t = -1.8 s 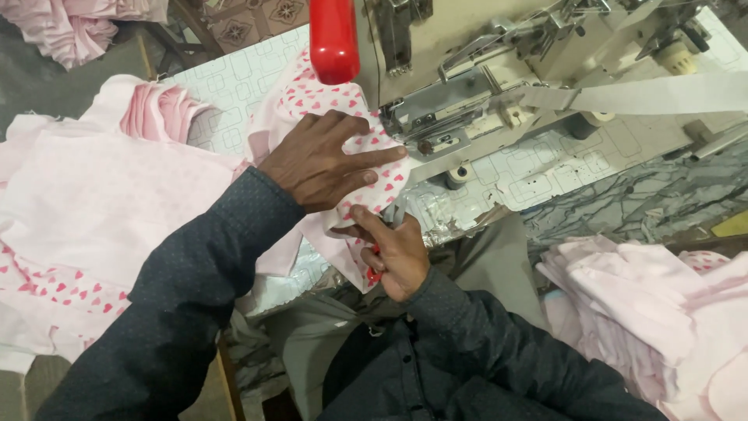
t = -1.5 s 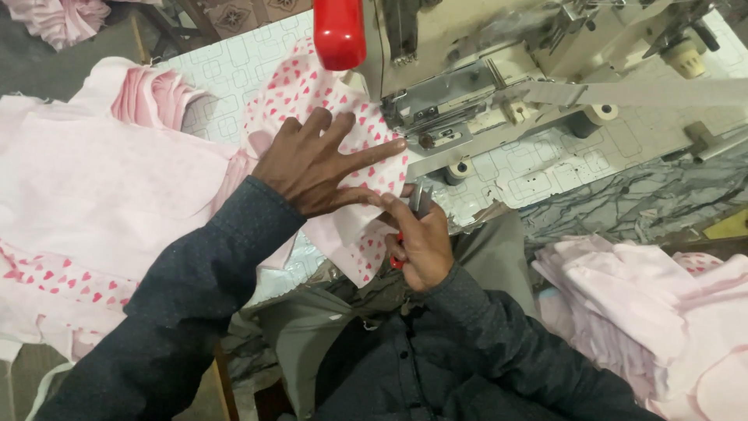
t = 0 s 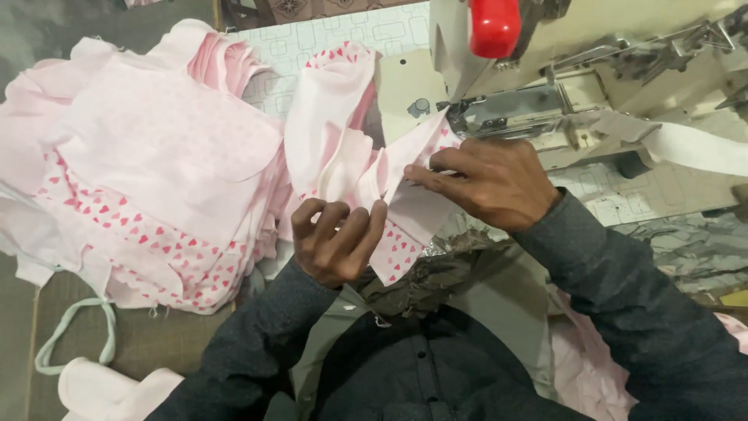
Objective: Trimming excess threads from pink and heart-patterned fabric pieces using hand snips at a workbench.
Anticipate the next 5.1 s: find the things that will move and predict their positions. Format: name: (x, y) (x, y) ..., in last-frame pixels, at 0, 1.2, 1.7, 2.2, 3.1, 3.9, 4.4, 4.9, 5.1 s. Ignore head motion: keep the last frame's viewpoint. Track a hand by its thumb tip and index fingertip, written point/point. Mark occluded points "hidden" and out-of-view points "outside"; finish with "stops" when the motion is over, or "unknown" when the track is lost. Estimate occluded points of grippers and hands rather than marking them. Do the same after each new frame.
red-handled thread snips: hidden (383, 197) (367, 203) (295, 189) hidden outside hidden hidden hidden
pink heart-patterned garment piece: (331, 140) (312, 139) (309, 142) (168, 210) (64, 270) outside outside outside outside
pink heart-patterned garment piece: (411, 205) (406, 179) stops
left hand: (367, 208)/(381, 209) (351, 208)/(345, 190) (356, 217)/(351, 201) (132, 220)/(113, 241) (31, 295)/(52, 271) unknown
right hand: (428, 179)/(419, 171) (371, 217)/(372, 187) (364, 219)/(368, 198) (290, 202)/(284, 202) (150, 119)/(117, 83) outside (192, 397)/outside (182, 356)/(176, 361) (192, 398)/outside

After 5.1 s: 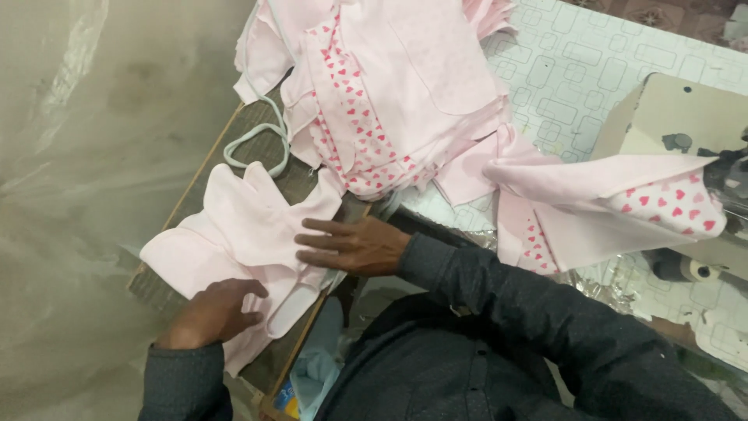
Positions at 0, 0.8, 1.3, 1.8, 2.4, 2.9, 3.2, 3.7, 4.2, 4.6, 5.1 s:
red-handled thread snips: hidden (742, 309) (700, 264) (696, 286) (716, 298) (716, 301) (726, 303) (708, 296) (705, 269) outside outside
pink heart-patterned garment piece: (245, 246) (559, 222) stops
pink heart-patterned garment piece: (596, 208) (583, 207) (595, 208) (574, 248) (624, 245) (640, 230) (650, 214) (658, 186) (651, 195) (678, 209) (685, 175)
left hand: (262, 318)/(264, 299) (531, 224)/(539, 231) (506, 188)/(515, 192) (435, 276)/(442, 274) (488, 273)/(512, 275) (528, 236)/(565, 244) (541, 215)/(578, 228) (526, 179)/(573, 201) (549, 271)/(577, 270) (663, 314)/(683, 312) (693, 283)/(710, 248)
right hand: (327, 255)/(302, 255) (695, 271)/(713, 269) (663, 242)/(669, 253) (645, 264)/(655, 280) (660, 282)/(666, 259) (660, 285)/(671, 267) (670, 288)/(681, 265) (678, 272)/(682, 277) (696, 243)/(679, 245) (708, 248)/(718, 253) (711, 232)/(730, 258)

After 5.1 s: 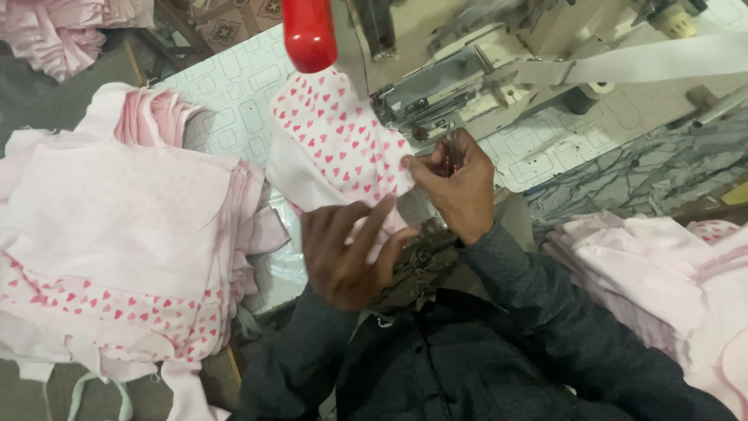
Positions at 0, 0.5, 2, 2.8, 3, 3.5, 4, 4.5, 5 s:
red-handled thread snips: (450, 158) (452, 144) (438, 170) (472, 185) (465, 181) (476, 183) (475, 162) (477, 170) (467, 164)
pink heart-patterned garment piece: (339, 158) (341, 173) (378, 211) (391, 205) (383, 198) (357, 173) (366, 166) (374, 184) (336, 138)
left hand: (412, 223)/(391, 197) (336, 245)/(338, 233) (446, 337)/(461, 314) (371, 146)/(354, 135) (347, 130)/(348, 106) (280, 110)/(247, 115) (354, 192)/(395, 167) (385, 231)/(362, 189) (333, 166)/(306, 125)
right hand: (407, 160)/(436, 162) (407, 147)/(436, 156) (404, 178)/(396, 172) (442, 223)/(445, 204) (425, 207)/(430, 193) (440, 175)/(452, 168) (432, 178)/(425, 166) (441, 195)/(443, 183) (422, 178)/(437, 165)

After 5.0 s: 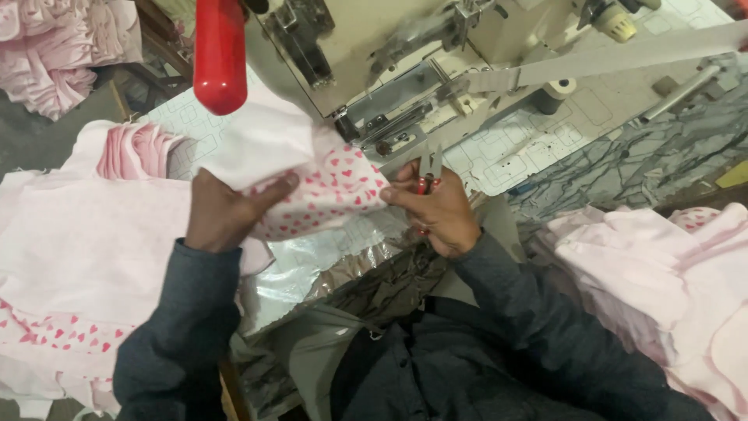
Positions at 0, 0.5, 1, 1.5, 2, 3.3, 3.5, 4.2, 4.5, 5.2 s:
red-handled thread snips: (428, 178) (391, 202) (407, 205) (419, 173) (383, 209) (402, 220) (413, 182) (422, 173) (411, 177) (361, 243)
pink heart-patterned garment piece: (298, 164) (313, 168) (314, 166) (303, 159) (288, 151) (223, 133) stops
pink heart-patterned garment piece: hidden hidden (111, 262) (111, 262) (111, 262) (291, 279) (314, 233) (335, 233) (331, 226) (302, 215)
left hand: (296, 190)/(269, 153) (288, 190)/(283, 154) (356, 219)/(359, 158) (362, 200)/(344, 167) (323, 161)/(289, 136) (293, 166)/(292, 163) (316, 127)/(300, 123) (352, 165)/(341, 151) (337, 157)/(333, 135) (353, 213)/(369, 159)
right hand: (385, 194)/(400, 180) (356, 209)/(375, 226) (372, 210)/(379, 209) (377, 184)/(381, 184) (346, 210)/(348, 212) (359, 233)/(363, 223) (379, 184)/(382, 185) (386, 178)/(391, 182) (368, 184)/(376, 180) (321, 244)/(337, 262)

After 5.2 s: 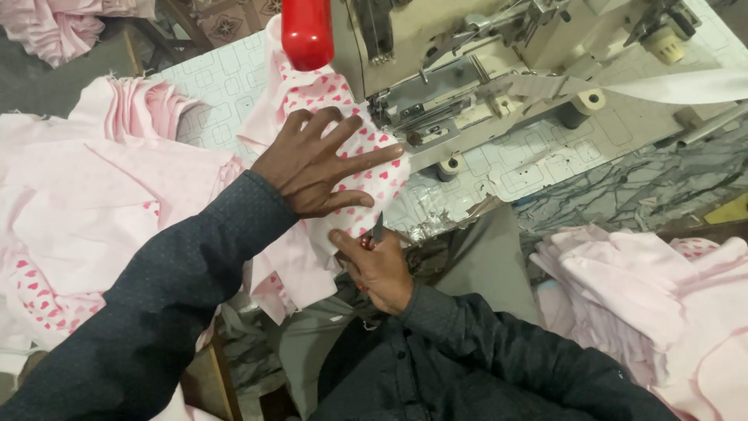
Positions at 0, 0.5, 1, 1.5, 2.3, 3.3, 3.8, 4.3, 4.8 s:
red-handled thread snips: (373, 235) (416, 222) (441, 188) (441, 193) (434, 197) (397, 152) (421, 163) (493, 186) (443, 196)
pink heart-patterned garment piece: (327, 199) (339, 216) (357, 202) (344, 187) (322, 179) (314, 159) (317, 168) (311, 182) (318, 210)
left hand: (371, 203)/(395, 151) (386, 219)/(385, 144) (323, 242)/(340, 234) (284, 291)/(306, 294) (228, 235)/(243, 241) (384, 164)/(379, 166) (392, 246)/(356, 266) (261, 290)/(262, 266) (237, 326)/(269, 316)
right hand: (332, 231)/(346, 252) (388, 214)/(378, 221) (399, 185)/(403, 179) (402, 212)/(408, 195) (391, 214)/(404, 200) (397, 161)/(398, 150) (399, 166)/(413, 147) (455, 174)/(468, 200) (410, 212)/(405, 185)

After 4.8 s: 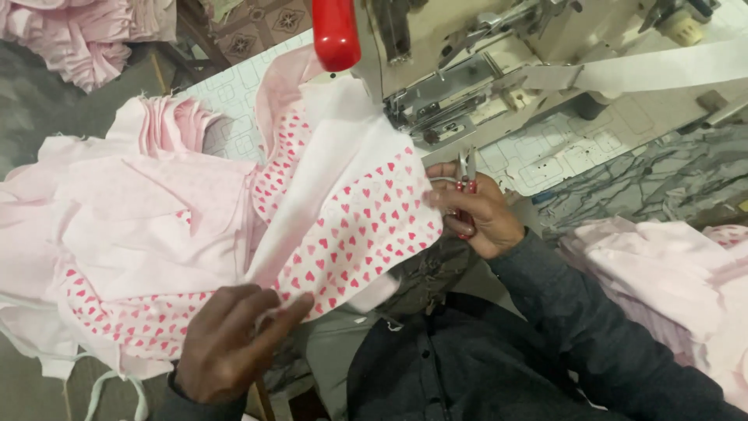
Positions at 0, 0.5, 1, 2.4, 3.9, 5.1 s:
red-handled thread snips: (465, 180) (473, 191) (411, 224) (453, 148) (459, 210) (464, 185)
pink heart-patterned garment piece: (345, 199) (345, 195) (337, 182) (335, 144) (354, 199) (377, 206)
left hand: (275, 309)/(305, 297) (269, 282)/(296, 276) (281, 259)/(291, 251) (414, 178)/(410, 171) (422, 292)/(401, 285) (403, 175)/(408, 138)
right hand: (433, 197)/(426, 173) (431, 206)/(431, 194) (386, 211)/(381, 201) (412, 149)/(438, 154) (433, 207)/(423, 213) (435, 194)/(428, 190)

